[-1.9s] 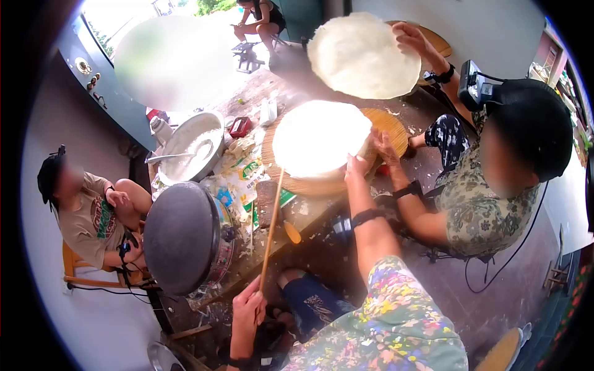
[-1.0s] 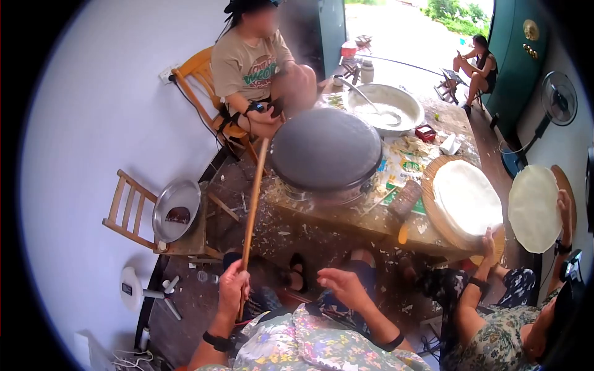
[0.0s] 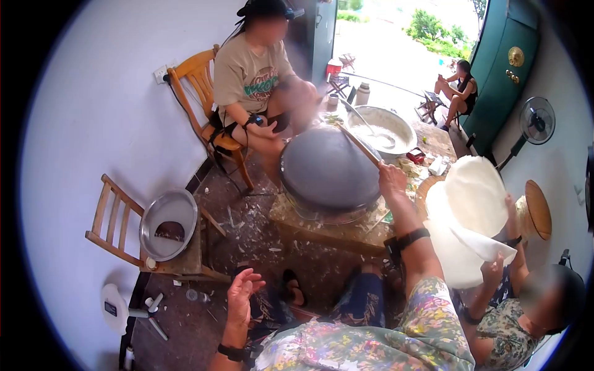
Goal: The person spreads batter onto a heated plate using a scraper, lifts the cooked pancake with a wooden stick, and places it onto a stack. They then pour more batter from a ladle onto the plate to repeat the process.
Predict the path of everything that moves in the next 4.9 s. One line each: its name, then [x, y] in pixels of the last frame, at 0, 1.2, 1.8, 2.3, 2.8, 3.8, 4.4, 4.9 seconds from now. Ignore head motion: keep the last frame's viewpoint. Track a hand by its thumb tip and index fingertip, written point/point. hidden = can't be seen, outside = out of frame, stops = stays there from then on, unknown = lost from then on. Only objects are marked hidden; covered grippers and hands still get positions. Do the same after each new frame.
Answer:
long wooden stick: [367, 152] [320, 171] [359, 157] [348, 146] [300, 200] [247, 264] [200, 266] [198, 253]
brown rectangular oiling pad: [404, 215] [404, 215] [404, 215] [404, 215] [404, 215] [404, 215] [403, 214] [411, 188]
left hand: [249, 280]/[251, 270] [248, 283]/[251, 276] [242, 285]/[244, 278] [238, 282]/[241, 275] [246, 279]/[249, 273] [257, 265]/[265, 264] [221, 279]/[227, 283] [219, 270]/[223, 273]
right hand: [384, 169]/[382, 161] [362, 188]/[349, 173] [388, 180]/[380, 166] [374, 160]/[372, 155] [351, 227]/[337, 210] [307, 277]/[306, 268] [396, 221]/[412, 222] [411, 191]/[421, 188]

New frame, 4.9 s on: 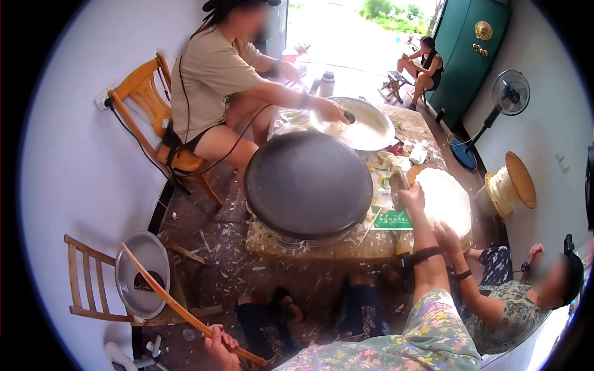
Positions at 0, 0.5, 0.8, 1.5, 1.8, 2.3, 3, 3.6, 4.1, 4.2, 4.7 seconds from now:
long wooden stick: [184, 313] [178, 308] [177, 303] [168, 331] [166, 331] [171, 330] [188, 322] [212, 331] [201, 345] [204, 346] [274, 315]
brown rectangular oiling pad: [399, 188] [341, 130] [310, 122] [275, 180] [317, 134] [224, 237] [402, 217] [388, 212] stops
left hand: [211, 326]/[217, 328] [207, 321]/[212, 321] [206, 318]/[211, 317] [197, 344]/[202, 342] [199, 345]/[205, 344] [199, 342]/[203, 340] [207, 346]/[214, 342] [233, 354]/[234, 348] outside/[217, 359] outside/[219, 363] outside/[261, 363]
right hand: [401, 193]/[410, 187] [349, 132]/[348, 123] [311, 127]/[305, 120] [298, 184]/[287, 170] [327, 141]/[324, 128] [250, 242]/[235, 223] [405, 225]/[408, 220] [429, 224]/[407, 216] [398, 260]/[402, 247] [399, 265]/[403, 253] [409, 261]/[383, 254]

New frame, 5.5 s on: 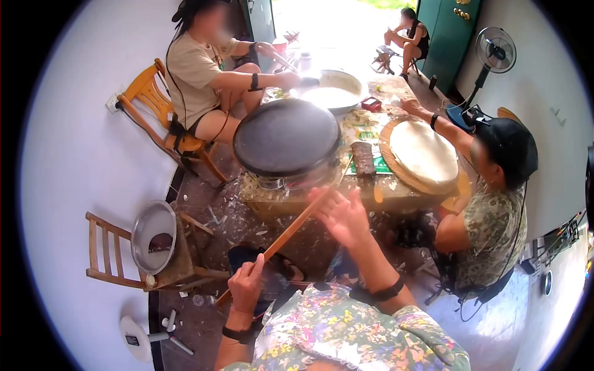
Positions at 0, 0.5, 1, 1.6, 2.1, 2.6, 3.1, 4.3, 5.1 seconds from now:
long wooden stick: [276, 246] [223, 228] [186, 266] [149, 252] [154, 241] [157, 248] stops
left hand: [256, 270]/[262, 255] [229, 265]/[222, 248] [193, 279]/[194, 269] [164, 261]/[157, 255] [164, 251]/[158, 244] [172, 271]/[162, 266] [229, 310]/[226, 304] [243, 318]/[245, 320] [243, 319]/[246, 320]
right hand: [358, 185]/[322, 186] [353, 209]/[343, 203] [402, 199]/[384, 193] [369, 209]/[363, 198] [375, 210]/[364, 209] [374, 211]/[362, 210] [353, 219]/[341, 217] [354, 238]/[344, 231] [350, 239]/[344, 230]

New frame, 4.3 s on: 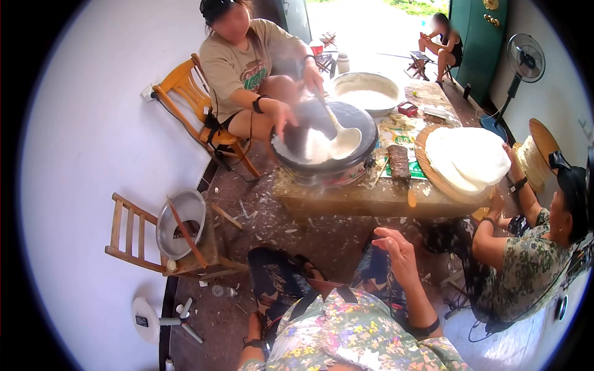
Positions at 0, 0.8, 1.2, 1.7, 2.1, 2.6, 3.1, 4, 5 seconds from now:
right hand: [388, 238]/[377, 231] [384, 239]/[377, 229] [385, 239]/[383, 226] [388, 238]/[385, 224] [388, 237]/[385, 224] [390, 236]/[387, 223] [392, 234]/[390, 222] [391, 236]/[390, 223] [384, 237]/[384, 223]

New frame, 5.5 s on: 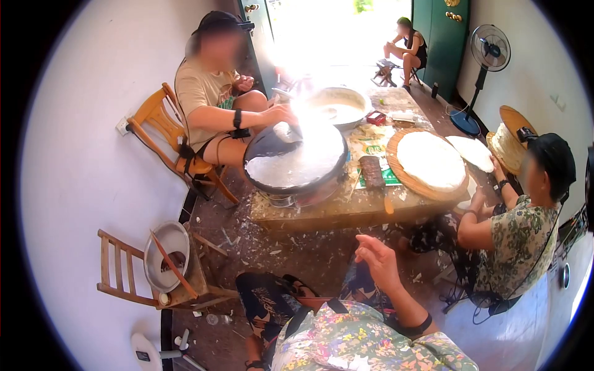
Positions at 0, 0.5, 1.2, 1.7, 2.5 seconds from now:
right hand: [359, 251]/[358, 238] [354, 254]/[351, 242] [352, 256]/[349, 243] stops

